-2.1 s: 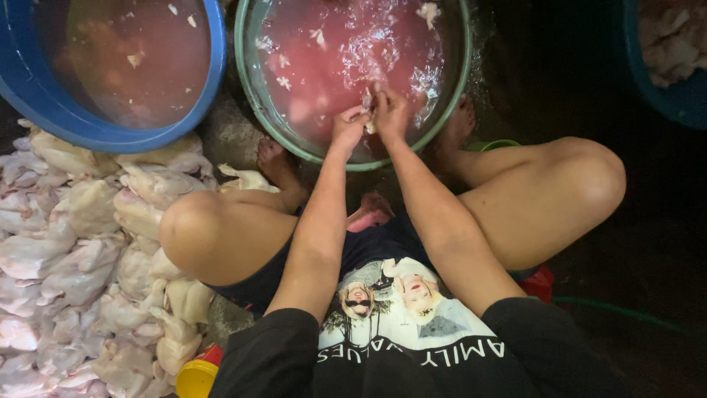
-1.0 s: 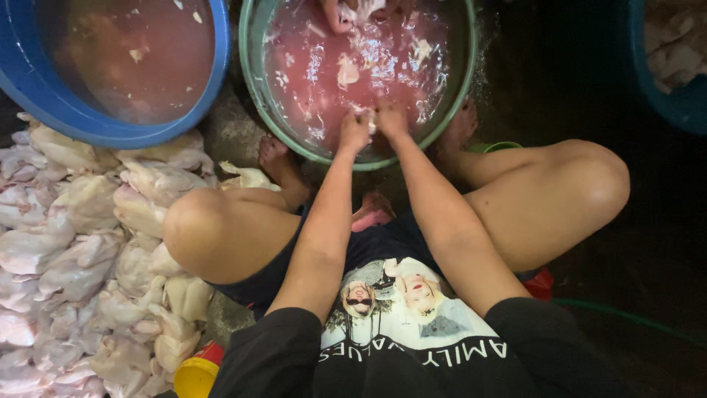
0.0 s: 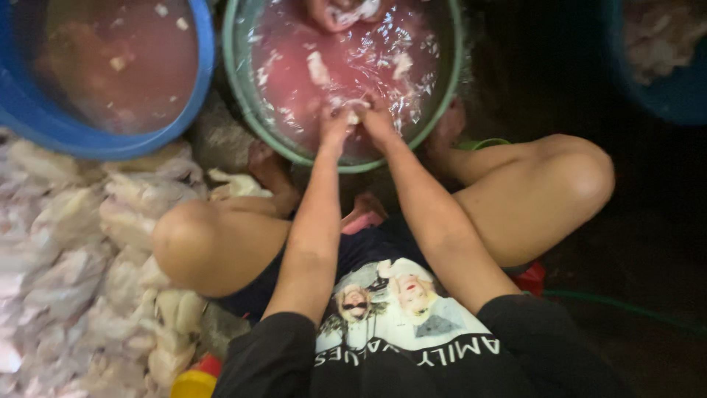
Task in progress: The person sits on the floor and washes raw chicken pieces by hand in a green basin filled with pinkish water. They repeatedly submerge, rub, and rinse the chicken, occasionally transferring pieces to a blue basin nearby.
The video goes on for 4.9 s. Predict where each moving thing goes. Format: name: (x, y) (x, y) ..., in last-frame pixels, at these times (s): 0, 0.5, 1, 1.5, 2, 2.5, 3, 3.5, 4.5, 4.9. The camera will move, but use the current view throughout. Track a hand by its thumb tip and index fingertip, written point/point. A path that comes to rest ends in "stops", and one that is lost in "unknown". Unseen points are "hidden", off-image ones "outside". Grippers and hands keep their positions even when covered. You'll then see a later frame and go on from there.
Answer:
pale raw chicken piece: (355, 113) (363, 120) (371, 118) (368, 113) (364, 107) (364, 97) (366, 83) (357, 104) (342, 102) (343, 102)
left hand: (351, 101)/(341, 93) (363, 127)/(366, 126) (372, 120)/(371, 125) (370, 117)/(367, 121) (369, 121)/(371, 114) (359, 107)/(355, 106) (339, 97)/(351, 102) (357, 103)/(362, 102) (335, 97)/(349, 98) (337, 97)/(347, 104)
right hand: (354, 105)/(359, 88) (374, 85)/(376, 87) (387, 83)/(393, 96) (384, 82)/(384, 92) (362, 89)/(362, 101) (366, 81)/(364, 89) (362, 88)/(364, 101) (352, 90)/(350, 90) (350, 95)/(345, 83) (347, 99)/(355, 78)

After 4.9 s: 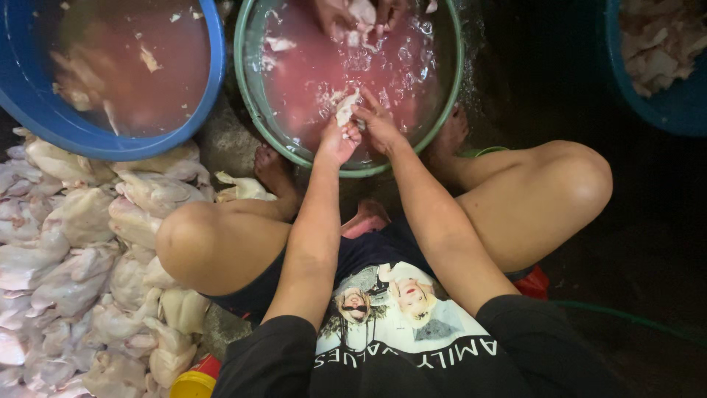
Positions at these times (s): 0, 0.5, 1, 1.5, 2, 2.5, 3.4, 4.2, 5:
pale raw chicken piece: (347, 109) (361, 115) (601, 6) hidden hidden hidden hidden hidden hidden
pale raw chicken piece: hidden hidden hidden hidden hidden hidden hidden (333, 110) (378, 125)
left hand: (341, 104)/(350, 111) (348, 111)/(353, 123) (368, 116)/(364, 120) (366, 116)/(364, 120) (364, 120)/(365, 121) (360, 119)/(361, 121) (356, 124)/(348, 120) (342, 98)/(344, 104) (384, 129)/(383, 118)
right hand: (351, 106)/(359, 86) (353, 111)/(373, 85) (628, 25)/(623, 9) outside/(424, 4) (442, 6)/outside outside (362, 136)/(370, 122) (339, 108)/(342, 101) (384, 85)/(385, 93)

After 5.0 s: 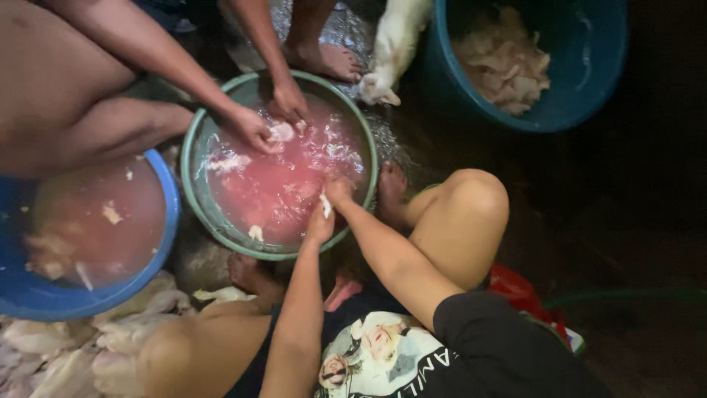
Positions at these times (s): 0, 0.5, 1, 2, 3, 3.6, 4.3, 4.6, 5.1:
pale raw chicken piece: (326, 203) (315, 205) (316, 203) (320, 199) (310, 193) (487, 69) hidden hidden hidden
left hand: (332, 206)/(329, 196) (318, 197)/(323, 203) (308, 194)/(317, 201) (320, 204)/(323, 205) (302, 197)/(291, 196) (268, 200)/(256, 189) (277, 193)/(265, 189) (287, 204)/(270, 199) (264, 199)/(275, 200)
right hand: (318, 171)/(322, 177) (310, 178)/(330, 181) (303, 182)/(316, 176) (315, 177)/(325, 188) (300, 186)/(310, 178) (492, 80)/(491, 72) (285, 174)/(285, 168) (261, 153)/(254, 150) (261, 184)/(265, 188)

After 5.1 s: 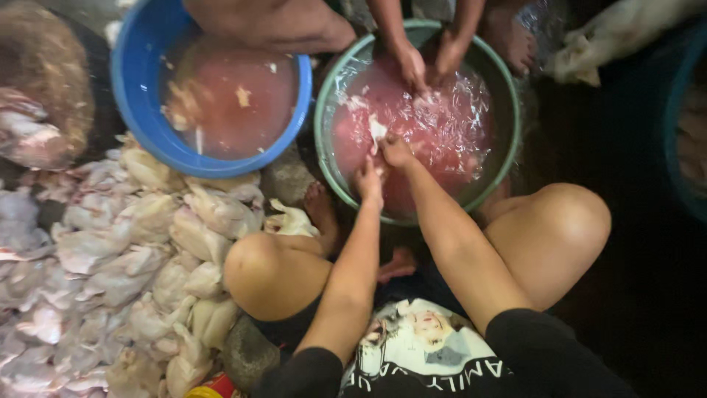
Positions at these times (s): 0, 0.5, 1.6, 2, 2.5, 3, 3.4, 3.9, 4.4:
pale raw chicken piece: (378, 132) (410, 162) (397, 169) (400, 165) (391, 172) (385, 171) (395, 168) (407, 170) (392, 165)
left hand: (368, 149)/(376, 155) (407, 160)/(410, 158) (397, 170)/(400, 167) (398, 167)/(403, 166) (391, 165)/(399, 164) (385, 160)/(390, 162) (398, 156)/(404, 157) (409, 168)/(414, 171) (396, 166)/(400, 162)
right hand: (373, 134)/(373, 139) (408, 171)/(406, 167) (410, 151)/(409, 156) (396, 156)/(394, 163) (397, 137)/(421, 131) (404, 123)/(400, 123) (437, 138)/(431, 140) (415, 151)/(414, 151) (391, 145)/(381, 148)

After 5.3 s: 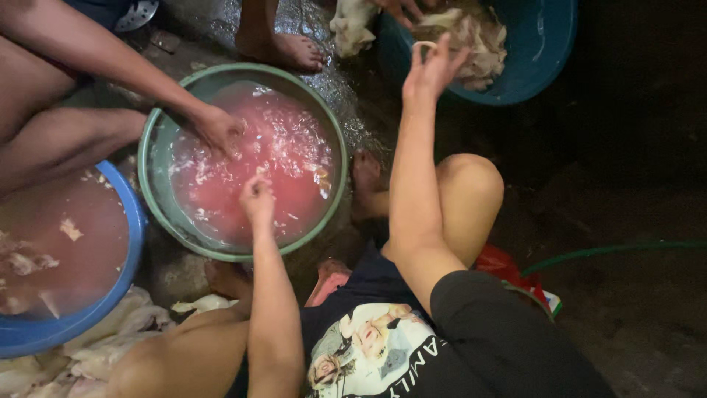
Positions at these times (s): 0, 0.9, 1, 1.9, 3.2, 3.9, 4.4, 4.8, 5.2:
pale raw chicken piece: hidden hidden hidden (274, 194) (293, 195) (287, 195) (293, 197) (302, 202) (299, 191)
left hand: (263, 178)/(264, 173) (294, 206)/(285, 204) (275, 197)/(268, 197) (270, 194)/(261, 187) (288, 195)/(284, 190) (291, 198)/(287, 193) (299, 191)/(297, 188) (291, 184)/(297, 185) (318, 197)/(315, 194)
right hand: (448, 35)/(468, 40) (293, 193)/(298, 183) (286, 185)/(296, 181) (279, 204)/(278, 204) (306, 155)/(298, 154) (282, 185)/(288, 183) (284, 170)/(289, 184) (282, 170)/(293, 176) (285, 169)/(303, 172)

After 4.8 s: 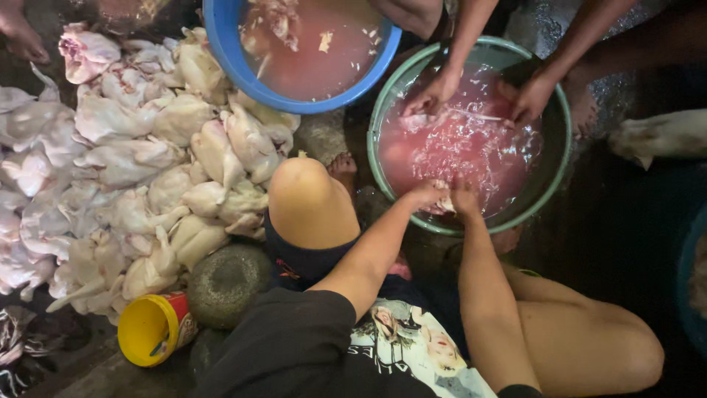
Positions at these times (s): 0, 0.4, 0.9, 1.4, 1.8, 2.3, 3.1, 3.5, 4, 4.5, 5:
pale raw chicken piece: (441, 199) (447, 190) (452, 194) (446, 183) (444, 178) (449, 179) (450, 188) (461, 202) (536, 196) hidden hidden
left hand: (455, 182)/(455, 187) (454, 210)/(453, 205) (454, 202)/(447, 213) (443, 199)/(444, 205) (443, 192)/(443, 199) (456, 197)/(457, 204) (460, 192)/(457, 202) (455, 209)/(453, 216) (442, 171)/(426, 152) (424, 155)/(413, 152) (437, 160)/(439, 167)
right hand: (460, 166)/(455, 176) (461, 167)/(463, 182) (470, 173)/(469, 191) (440, 177)/(437, 179) (439, 177)/(445, 171) (442, 174)/(435, 180) (458, 172)/(453, 170) (495, 176)/(487, 176) (567, 196)/(549, 195) (584, 190)/(608, 197) (441, 168)/(437, 164)

